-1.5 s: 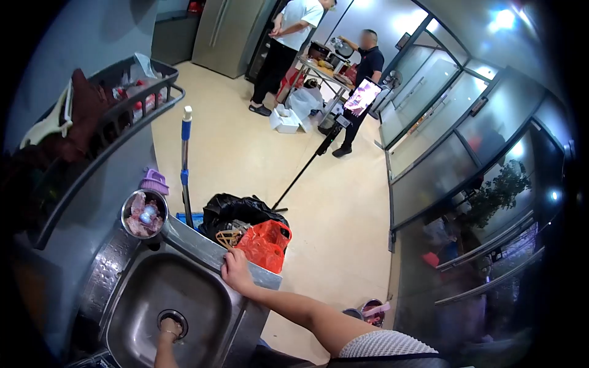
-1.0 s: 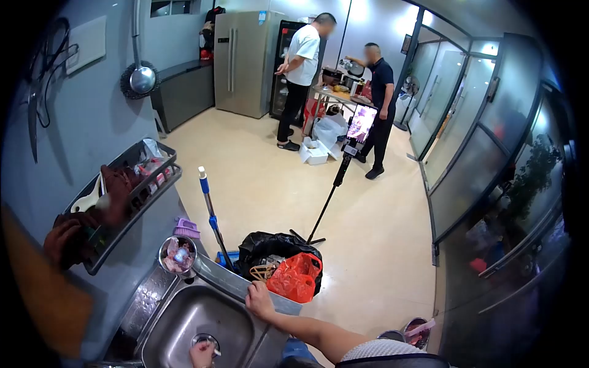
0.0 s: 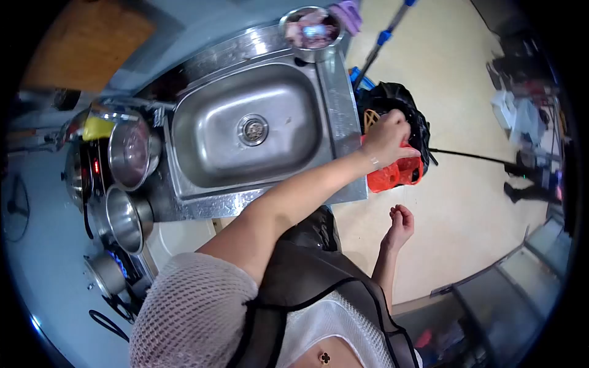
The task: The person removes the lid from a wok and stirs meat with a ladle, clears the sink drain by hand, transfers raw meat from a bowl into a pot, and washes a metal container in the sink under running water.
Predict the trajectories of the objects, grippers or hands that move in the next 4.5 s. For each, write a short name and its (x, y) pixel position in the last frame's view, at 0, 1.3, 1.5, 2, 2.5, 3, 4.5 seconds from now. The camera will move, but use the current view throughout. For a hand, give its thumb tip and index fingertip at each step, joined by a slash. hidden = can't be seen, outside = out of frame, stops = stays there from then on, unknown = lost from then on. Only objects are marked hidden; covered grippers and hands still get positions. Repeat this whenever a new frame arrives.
left hand: (410, 147)/(403, 138) (260, 146)/(253, 141) (255, 147)/(254, 141) (252, 144)/(252, 139) (252, 132)/(253, 123) (262, 164)/(263, 160) (384, 145)/(384, 145)
right hand: (399, 212)/(399, 207) (279, 143)/(280, 144) (279, 145)/(279, 146) (278, 147)/(278, 146) (266, 134)/(260, 138) (412, 143)/(403, 144) (438, 185)/(439, 178)

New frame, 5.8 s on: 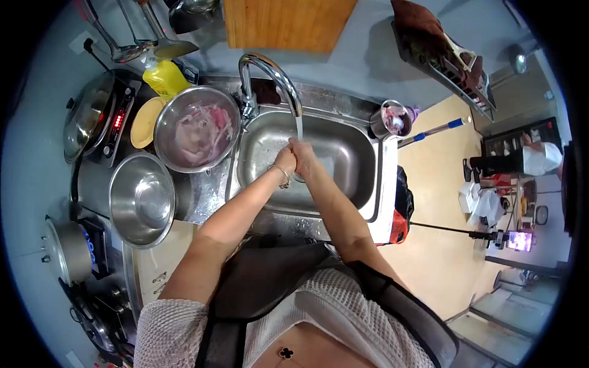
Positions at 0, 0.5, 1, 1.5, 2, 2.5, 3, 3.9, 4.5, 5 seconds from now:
small steel container: (391, 120) (391, 120) (391, 120) (391, 120) (393, 120) (421, 192) (401, 170) (388, 138) (360, 146) (350, 139)
handful of raw meat with pale and bluish skin: (395, 120) (395, 120) (395, 120) (395, 120) (394, 121) (420, 194) hidden hidden hidden hidden
left hand: (290, 140)/(299, 143) (263, 140)/(257, 134) (286, 147)/(292, 146) (339, 168)/(336, 153) (390, 121)/(385, 116) (402, 193)/(410, 173) (377, 179)/(405, 173) (361, 148)/(391, 153) (337, 162)/(361, 161) (332, 160)/(350, 152)
right hand: (284, 140)/(279, 143) (299, 137)/(295, 133) (314, 187)/(311, 185) (340, 208)/(337, 198) (371, 300)/(371, 294) (422, 223)/(440, 212) (388, 162)/(394, 157) (372, 127)/(370, 116) (353, 143)/(344, 132) (343, 136)/(336, 128)

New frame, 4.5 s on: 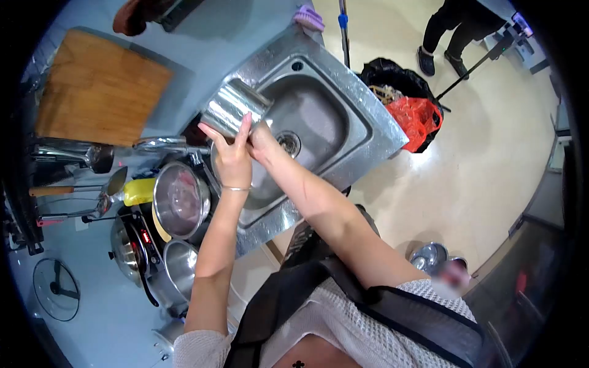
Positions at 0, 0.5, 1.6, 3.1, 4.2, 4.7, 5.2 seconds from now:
small steel container: (236, 109) (238, 108) (284, 127) hidden hidden hidden hidden
left hand: (238, 139)/(250, 118) (242, 139)/(242, 119) (275, 140)/(274, 131) unknown
right hand: (245, 108)/(230, 109) (246, 107)/(237, 108) (265, 136)/(267, 131) unknown

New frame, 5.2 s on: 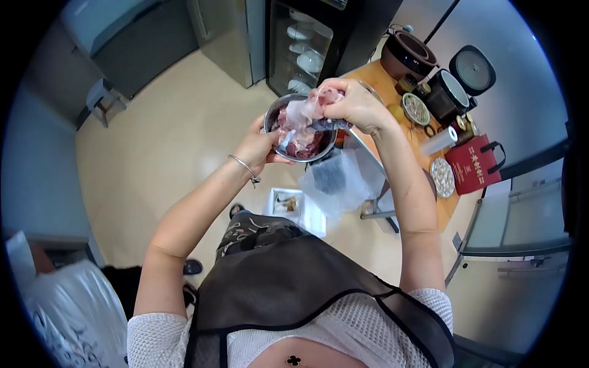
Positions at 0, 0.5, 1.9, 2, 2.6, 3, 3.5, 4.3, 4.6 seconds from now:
small steel container: (300, 128) (302, 36) (378, 51) (379, 51) (386, 56) (386, 55) (389, 50) (394, 50) (388, 49)
handful of raw meat with pale and bluish skin: (313, 109) outside (408, 49) (407, 43) (407, 43) (407, 43) (407, 43) (407, 43) hidden
handful of dark red raw meat: (298, 141) (302, 45) (374, 58) (374, 58) (378, 65) (378, 64) (384, 55) (421, 30) (410, 50)
left hand: (284, 133)/(281, 116) (289, 34)/(297, 28) (371, 47)/(372, 45) (372, 47)/(373, 45) (376, 50)/(382, 48) (376, 50)/(382, 47) (382, 47)/(384, 45) (387, 47)/(388, 45) (380, 44)/(382, 44)
right hand: (325, 111)/(316, 101) (329, 11)/(328, 6) (411, 54)/(409, 50) (417, 50)/(415, 47) (373, 63)/(375, 54) (370, 59)/(377, 56) (383, 52)/(385, 50) (416, 26)/(417, 24) (409, 45)/(411, 48)

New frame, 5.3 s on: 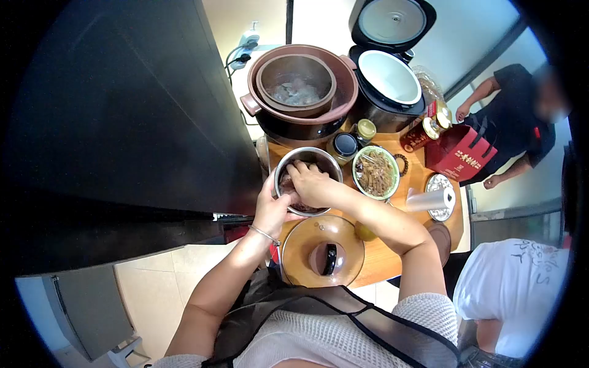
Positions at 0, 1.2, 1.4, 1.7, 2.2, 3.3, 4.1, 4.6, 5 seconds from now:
small steel container: (308, 181) (307, 193) (307, 190) (304, 180) (304, 194) (324, 277) outside outside outside
handful of pink raw meat: (296, 189) (303, 199) (304, 190) (309, 185) (299, 74) hidden hidden hidden hidden
left hand: (293, 195)/(287, 169) (289, 210)/(287, 179) (287, 209)/(285, 175) (289, 199)/(286, 167) (286, 210)/(281, 181) (293, 285)/(306, 256) outside outside outside
right hand: (293, 197)/(292, 168) (292, 206)/(286, 199) (294, 195)/(293, 190) (300, 189)/(296, 182) (284, 69)/(288, 67) (346, 328)/(338, 327) outside outside outside

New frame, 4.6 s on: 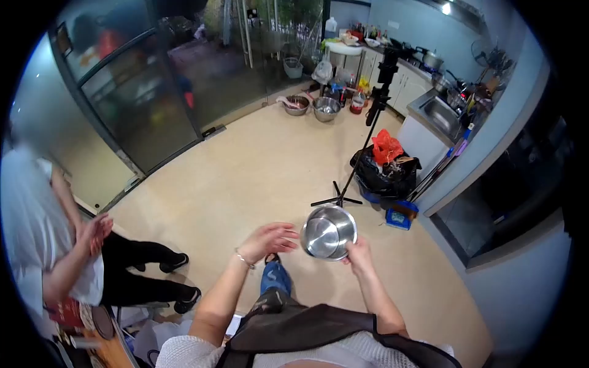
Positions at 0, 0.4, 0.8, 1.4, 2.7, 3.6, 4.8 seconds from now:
small steel container: (329, 232) (327, 144) (345, 104) (414, 93) (450, 119) (451, 126) (451, 123)
left hand: (283, 233)/(292, 230) (248, 147)/(250, 146) (324, 74)/(326, 78) (340, 70)/(339, 72) (453, 116)/(453, 118) (444, 126)/(447, 131) (449, 124)/(449, 127)
right hand: (347, 244)/(344, 242) (338, 152)/(338, 150) (348, 105)/(347, 104) (415, 93)/(420, 96) (450, 116)/(451, 119) (456, 119)/(457, 120) (450, 123)/(451, 125)

